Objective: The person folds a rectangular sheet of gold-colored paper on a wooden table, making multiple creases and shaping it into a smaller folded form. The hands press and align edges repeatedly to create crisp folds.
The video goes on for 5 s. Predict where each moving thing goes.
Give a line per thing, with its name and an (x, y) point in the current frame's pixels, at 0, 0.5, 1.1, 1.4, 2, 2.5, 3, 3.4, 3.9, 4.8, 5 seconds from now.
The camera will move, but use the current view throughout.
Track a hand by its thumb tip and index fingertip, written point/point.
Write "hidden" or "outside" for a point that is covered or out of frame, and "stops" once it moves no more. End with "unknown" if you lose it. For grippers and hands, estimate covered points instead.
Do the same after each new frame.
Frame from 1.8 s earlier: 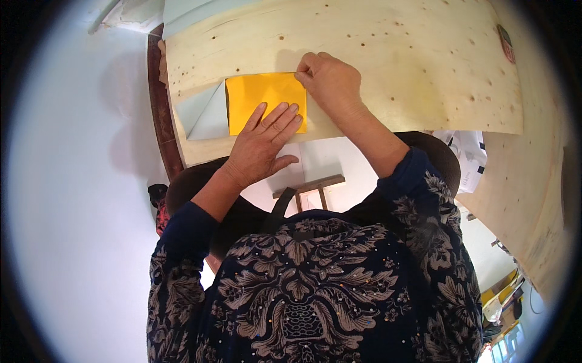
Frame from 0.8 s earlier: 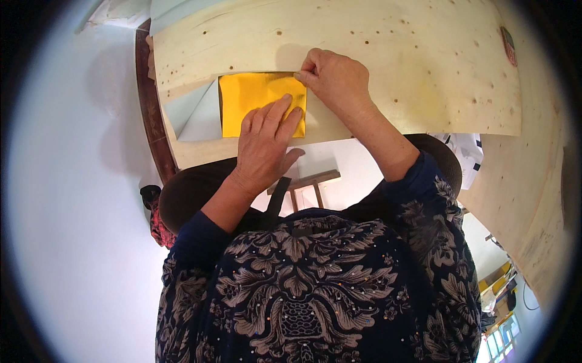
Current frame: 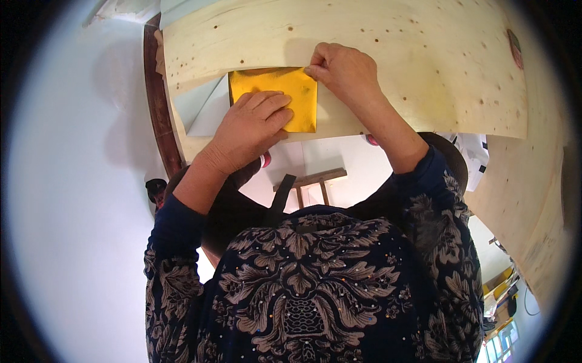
left hand: (279, 135)/(288, 116) (300, 145)/(306, 112) (290, 138)/(300, 124) (292, 139)/(300, 124) (281, 118)/(281, 113) (285, 109)/(287, 89) (297, 119)/(297, 111) (297, 128)/(291, 123) (300, 127)/(292, 122) (265, 101)/(257, 96) (260, 94)/(250, 85)
right hand: (310, 69)/(319, 66) (309, 69)/(319, 66) (308, 69)/(318, 66) (308, 69)/(318, 67) (310, 70)/(317, 67) (310, 69)/(317, 67) (310, 71)/(320, 68) (313, 85)/(326, 84) (303, 151)/(295, 108) (319, 92)/(317, 78) (319, 88)/(320, 79)

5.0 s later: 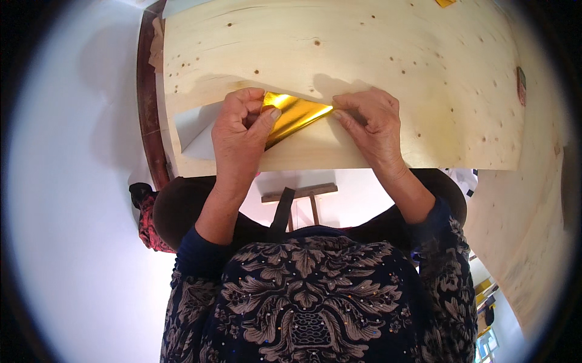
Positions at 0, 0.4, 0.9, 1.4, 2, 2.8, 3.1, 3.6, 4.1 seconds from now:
gold foil paper with white back: (259, 123) (255, 127) (252, 128) (249, 129) stops
left hand: (271, 111)/(261, 99) (277, 119)/(267, 101) (272, 128)/(265, 109) (266, 129)/(260, 121) (265, 128)/(254, 120) (263, 125)/(253, 119) (263, 125)/(252, 119) (262, 123)/(251, 118) (257, 127)/(246, 123)
right hand: (336, 113)/(339, 103) (340, 111)/(339, 102) (327, 132)/(324, 119) (322, 135)/(334, 129) (322, 136)/(334, 131) (325, 132)/(337, 128) (324, 132)/(336, 128) (324, 132)/(337, 128) (316, 173)/(309, 140)

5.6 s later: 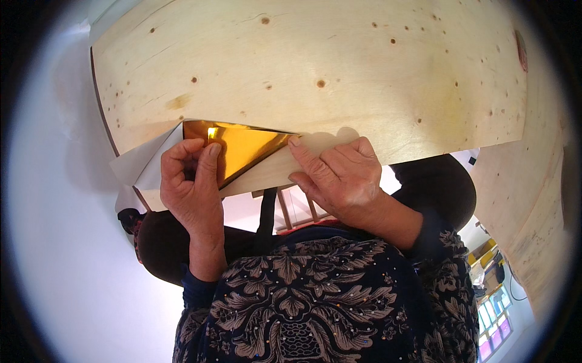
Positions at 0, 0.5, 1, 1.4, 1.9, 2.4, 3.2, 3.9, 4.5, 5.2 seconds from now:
gold foil paper with white back: (207, 152) (205, 151) (202, 151) (203, 149) (201, 148) (202, 147) (202, 147) (197, 146) (196, 142) (192, 135)
left hand: (213, 146)/(201, 144) (215, 141)/(202, 141) (219, 141)/(207, 141) (215, 135)/(206, 136) (220, 135)/(208, 134) (218, 136)/(209, 136) (217, 134)/(208, 134) (216, 133)/(211, 129) (251, 139)/(217, 121) (255, 128)/(223, 98)
right hand: (302, 176)/(292, 139) (303, 173)/(294, 138) (304, 169)/(293, 136) (306, 167)/(294, 134) (304, 165)/(289, 133) (303, 168)/(294, 135) (302, 165)/(289, 132) (300, 164)/(290, 135) (297, 149)/(291, 127) (241, 124)/(220, 92)

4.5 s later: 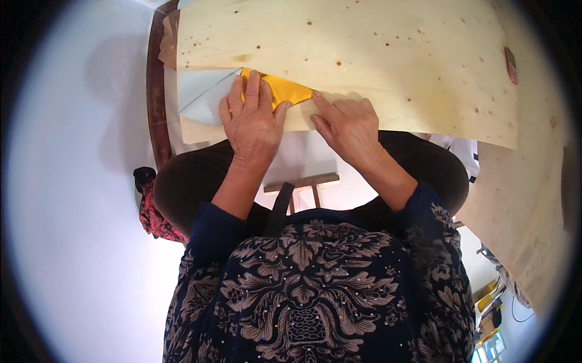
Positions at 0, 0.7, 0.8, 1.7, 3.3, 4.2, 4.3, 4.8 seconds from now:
left hand: (284, 104)/(263, 83) (288, 98)/(271, 70) (287, 106)/(267, 76) (275, 142)/(257, 113) (280, 141)/(269, 110) (270, 143)/(263, 112) (268, 142)/(262, 110) (265, 135)/(262, 111)
right hand: (318, 117)/(316, 95) (281, 86)/(272, 62) (284, 88)/(269, 66) (265, 104)/(262, 76) (313, 117)/(326, 79) (275, 131)/(269, 100) (276, 130)/(269, 100) (286, 110)/(286, 85)

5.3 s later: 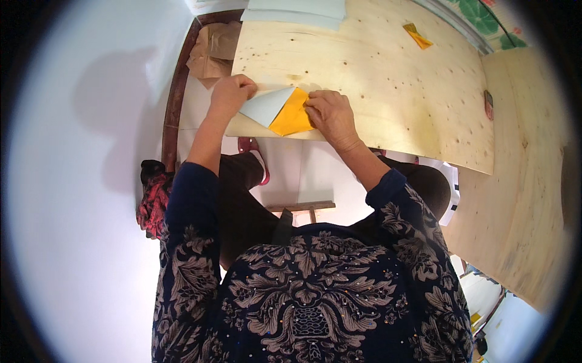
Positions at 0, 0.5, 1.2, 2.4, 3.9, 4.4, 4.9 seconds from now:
gold foil paper with white back: (284, 110) (292, 125) (320, 193) (379, 186) (348, 49) (326, 55) (314, 63)
left hand: (252, 88)/(250, 86) (276, 114)/(272, 105) (321, 175)/(321, 160) (351, 177)/(353, 165) (297, 50)/(312, 45) (288, 53)/(298, 50) (280, 68)/(286, 63)
right hand: (308, 111)/(309, 100) (302, 111)/(305, 96) (355, 183)/(361, 167) (422, 187)/(399, 164) (371, 116)/(390, 58) (351, 105)/(367, 59) (342, 97)/(353, 76)

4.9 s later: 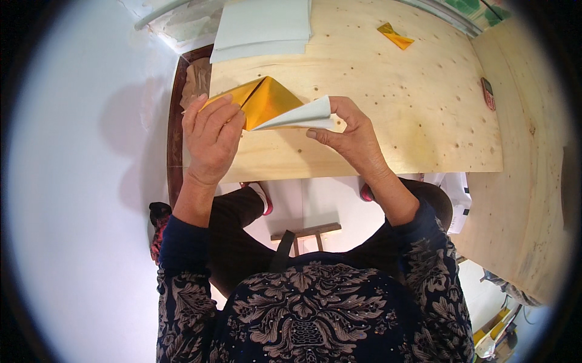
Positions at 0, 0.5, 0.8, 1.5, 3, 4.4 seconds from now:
gold foil paper with white back: (271, 106) (283, 152) (288, 153) (279, 150) (282, 149) (292, 151)
left hand: (238, 120)/(240, 115) (257, 161)/(258, 146) (275, 147)/(281, 134) (270, 161)/(275, 158) (287, 154)/(280, 144) (293, 158)/(292, 154)
right hand: (308, 134)/(317, 107) (322, 170)/(321, 165) (325, 176)/(322, 171) (312, 159)/(311, 148) (306, 145)/(312, 139) (340, 157)/(338, 147)

